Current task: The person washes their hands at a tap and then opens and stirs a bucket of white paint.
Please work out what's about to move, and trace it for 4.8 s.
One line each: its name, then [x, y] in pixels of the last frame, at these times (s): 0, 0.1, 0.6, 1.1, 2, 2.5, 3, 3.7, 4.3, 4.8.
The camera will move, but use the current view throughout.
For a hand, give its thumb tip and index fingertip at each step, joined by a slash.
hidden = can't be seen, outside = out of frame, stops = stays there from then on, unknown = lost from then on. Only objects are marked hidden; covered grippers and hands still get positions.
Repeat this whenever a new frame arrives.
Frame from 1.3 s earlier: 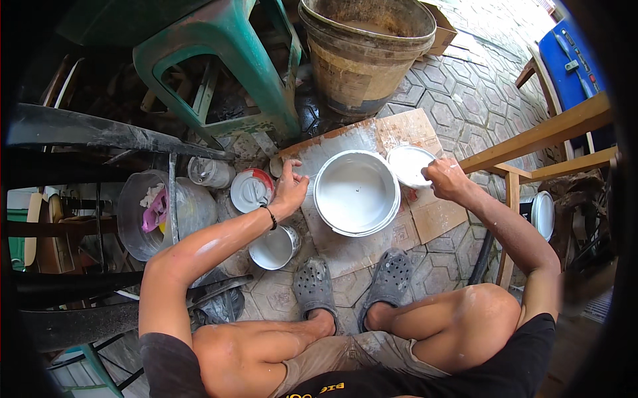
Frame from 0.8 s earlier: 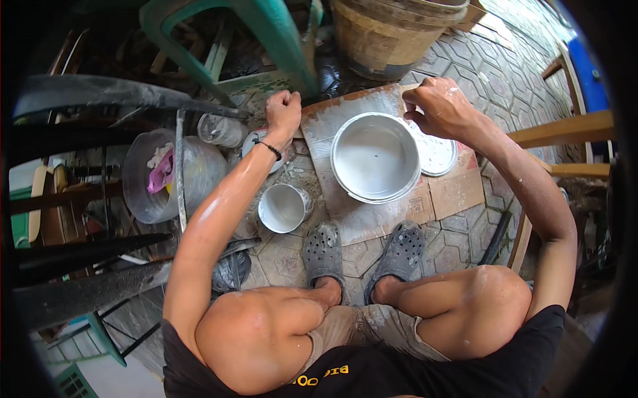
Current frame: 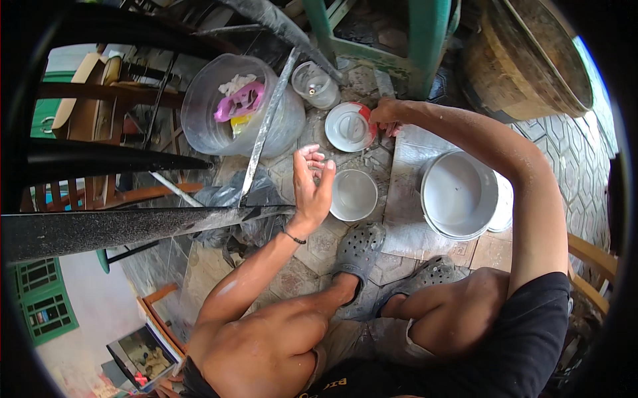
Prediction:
red paint-stained lid: [351, 126] [349, 127] [342, 125] [357, 122] [402, 115] [418, 120] [440, 147] [446, 137] [437, 117] [405, 120]
left hand: [331, 163]/[317, 148] [327, 180]/[312, 160] [312, 185]/[306, 171] [312, 185]/[310, 172] [338, 232]/[322, 179] [341, 227]/[323, 175] stops
right hand: [369, 121]/[379, 127] [363, 117]/[373, 124] [355, 115]/[356, 117] [361, 115]/[368, 112] [435, 144]/[417, 131] [440, 136]/[420, 117] [457, 151]/[441, 134] [456, 128]/[442, 121] [446, 100]/[437, 93] [423, 104]/[420, 104]

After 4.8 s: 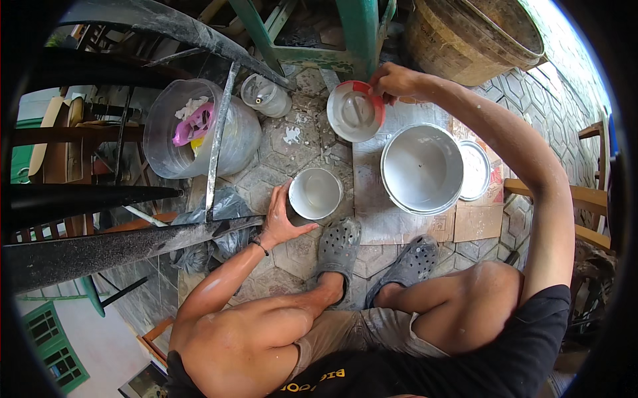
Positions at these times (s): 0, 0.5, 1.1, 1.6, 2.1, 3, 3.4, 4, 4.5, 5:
red paint-stained lid: [356, 110] [314, 121] [316, 124] stops
left hand: [314, 224]/[291, 180] [319, 220]/[294, 180] [328, 217]/[305, 180] [327, 213]/[304, 175] [331, 245]/[325, 240] [415, 213]/[393, 157] [409, 214]/[393, 158] [388, 243]/[376, 242] [342, 201]/[351, 179] [364, 210]/[361, 202]
right hand: [371, 92]/[369, 93] [331, 105]/[333, 107] [335, 111]/[337, 112] [374, 89]/[371, 86] [459, 107]/[463, 109] [442, 201]/[446, 157] [447, 205]/[440, 163] [449, 205]/[430, 140] stops

